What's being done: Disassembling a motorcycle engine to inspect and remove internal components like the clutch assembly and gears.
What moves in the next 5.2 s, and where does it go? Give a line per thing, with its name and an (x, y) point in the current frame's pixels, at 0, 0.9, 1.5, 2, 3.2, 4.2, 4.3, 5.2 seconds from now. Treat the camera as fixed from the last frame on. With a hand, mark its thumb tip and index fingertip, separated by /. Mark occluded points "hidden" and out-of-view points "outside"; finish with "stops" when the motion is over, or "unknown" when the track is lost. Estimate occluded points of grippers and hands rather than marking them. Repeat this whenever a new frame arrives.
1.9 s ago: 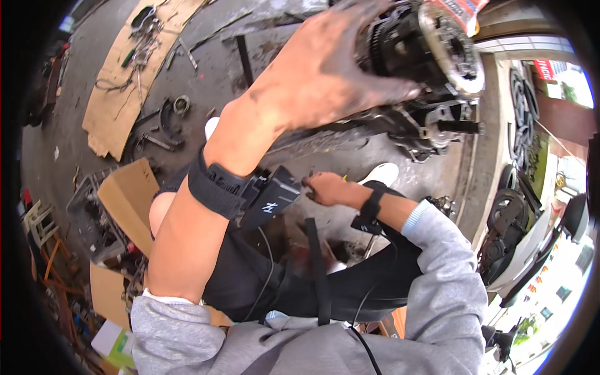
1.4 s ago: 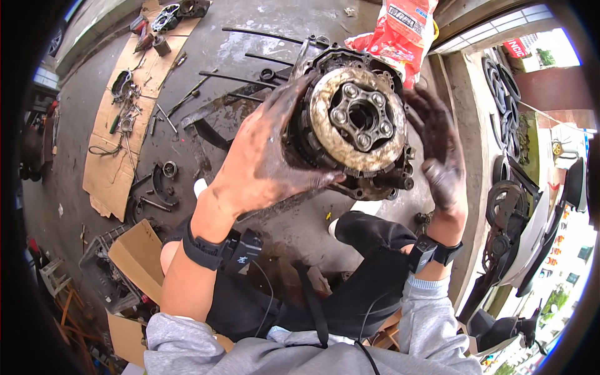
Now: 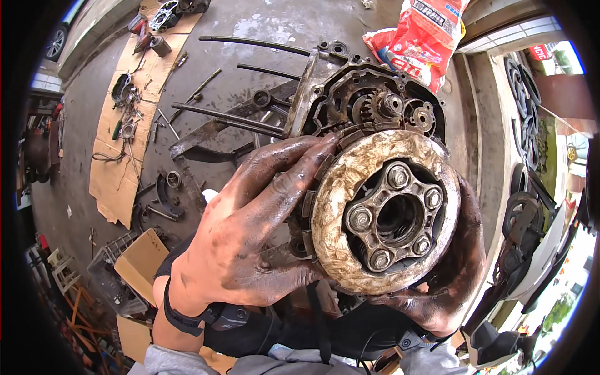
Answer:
round clutch plate pack with bolted hub: (386, 214) (387, 208) (428, 229) (435, 235) (122, 162) (178, 157) (180, 154) (185, 165)
left hand: (313, 273)/(320, 152) (300, 251)/(300, 157) (288, 246)/(247, 154) (281, 244)/(240, 141) (110, 156)/(133, 128) (183, 154)/(173, 157) (186, 150)/(175, 153) (259, 261)/(257, 252)
right hand: (361, 309)/(446, 167) (384, 269)/(435, 199) (369, 272)/(422, 202) (362, 266)/(422, 198) (378, 254)/(423, 224) (426, 251)/(461, 235) (426, 252)/(460, 236) (387, 267)/(413, 247)

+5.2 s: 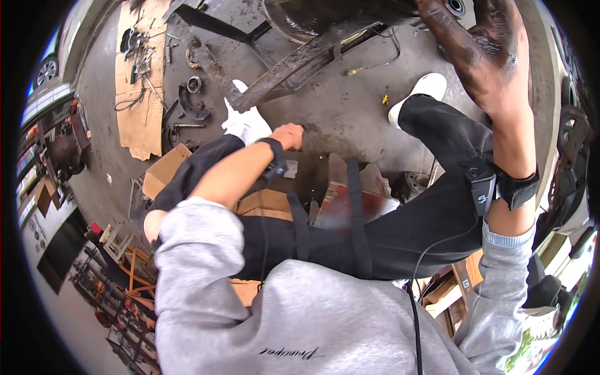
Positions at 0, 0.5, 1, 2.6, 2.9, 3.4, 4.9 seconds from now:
small ball bearing: hidden hidden hidden (360, 77) (342, 69) (370, 97) (340, 87)
left hand: (296, 148)/(294, 139) (309, 129)/(298, 128) (310, 123)/(299, 114) (344, 68)/(316, 23) (330, 59)/(297, 22) (341, 145)/(355, 80) (326, 78)/(321, 28)
right hand: outside outside outside (360, 129)/(352, 35) (364, 119)/(361, 69) (368, 147)/(340, 80) (343, 154)/(356, 32)

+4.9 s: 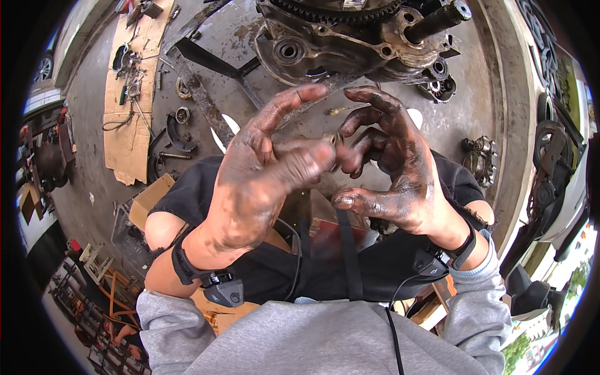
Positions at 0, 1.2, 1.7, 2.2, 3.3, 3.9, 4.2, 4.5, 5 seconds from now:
slotted metal clutch basket with ring gear: (333, 9) (333, 9) (333, 9) (333, 9) outside outside outside stops
small ball bearing: (335, 150) (339, 147) (470, 143) (435, 142) hidden hidden hidden hidden hidden
left hand: (330, 154)/(319, 92) (332, 169)/(329, 136) (307, 148)/(309, 129) (324, 136)/(331, 124) (337, 56)/outside (351, 34)/outside outside (253, 21)/(264, 6) (269, 1)/outside
right hand: (336, 208)/(349, 95) (350, 156)/(345, 131) (470, 138)/(467, 139) (446, 163)/(444, 162) outside outside (396, 10)/(388, 2) (395, 15)/outside (388, 13)/outside

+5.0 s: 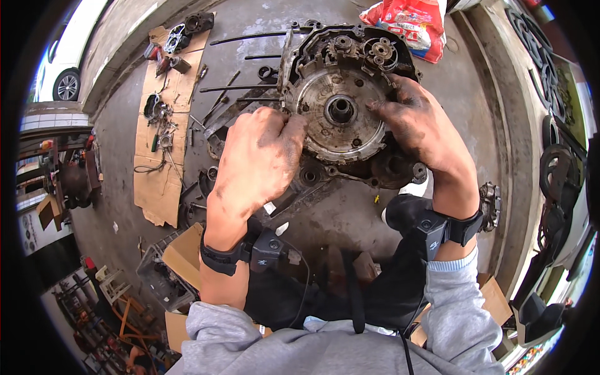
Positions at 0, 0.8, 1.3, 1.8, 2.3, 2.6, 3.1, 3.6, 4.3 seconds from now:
slotted metal clutch basket with ring gear: (340, 111) (346, 108) (348, 107) (352, 107) (350, 113) (348, 113) (345, 114) (337, 121) (314, 114)
left hand: (296, 133)/(297, 124) (309, 126)/(288, 118) (346, 164)/(306, 62) (349, 164)/(314, 63) (355, 175)/(306, 70) (361, 181)/(301, 77) (345, 177)/(299, 68) (262, 59)/(249, 37) (304, 67)/(303, 71)
right hand: (384, 125)/(367, 104) (385, 109)/(372, 87) (378, 103)/(373, 78) (380, 104)/(378, 80) (387, 105)/(374, 91) (391, 117)/(375, 91) (390, 126)/(378, 94) (379, 136)/(374, 119) (331, 136)/(343, 112)

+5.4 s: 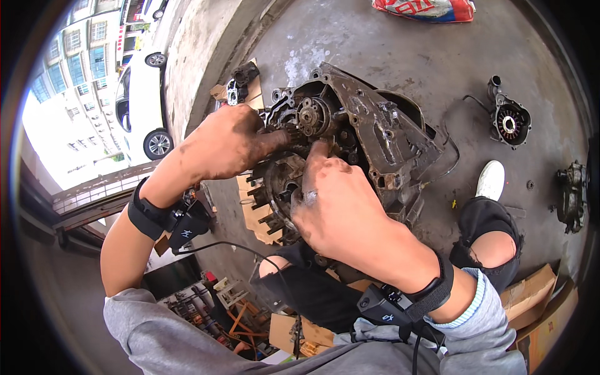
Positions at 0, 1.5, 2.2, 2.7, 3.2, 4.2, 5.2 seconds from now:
slotted metal clutch basket with ring gear: (279, 192) (284, 200) (303, 209) (280, 200) (298, 132) (287, 202) (336, 209)
left hand: (266, 145)/(290, 136) (271, 127)/(275, 150) (268, 133)/(271, 130) (267, 136)/(272, 130) (199, 144)/(229, 134) (280, 215)/(285, 211) (321, 215)/(324, 215)
right hand: (300, 205)/(318, 163) (304, 216)/(320, 161) (308, 220)/(326, 163) (292, 225)/(312, 168) (311, 182)/(306, 125) (355, 183)/(353, 170) (397, 197)/(407, 161)

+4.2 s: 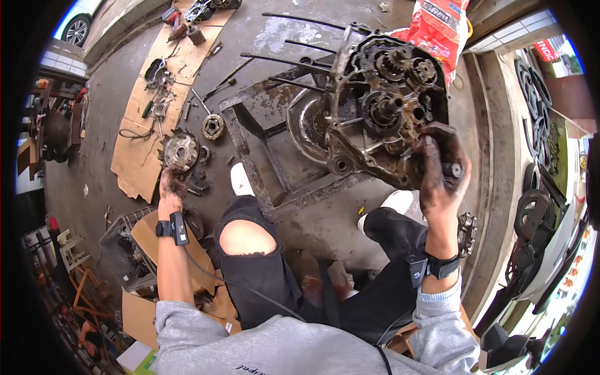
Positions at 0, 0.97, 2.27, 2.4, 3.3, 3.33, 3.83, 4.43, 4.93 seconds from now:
slotted metal clutch basket with ring gear: (179, 152) (213, 182) (225, 163) stops
left hand: (174, 163)/(180, 160) (203, 183)/(206, 185) (373, 131)/(377, 100) (376, 130)/(386, 100) (357, 141)/(364, 108) (354, 141)/(362, 108) (333, 107)/(316, 59) (346, 133)/(334, 112) (330, 129)/(309, 132)
right hand: (427, 141)/(425, 132) (459, 162)/(455, 146) (449, 140)/(441, 133) (446, 147)/(441, 134) (444, 148)/(437, 132) (443, 148)/(437, 130) (427, 170)/(433, 151) (431, 170)/(434, 145) (431, 147)/(437, 125)

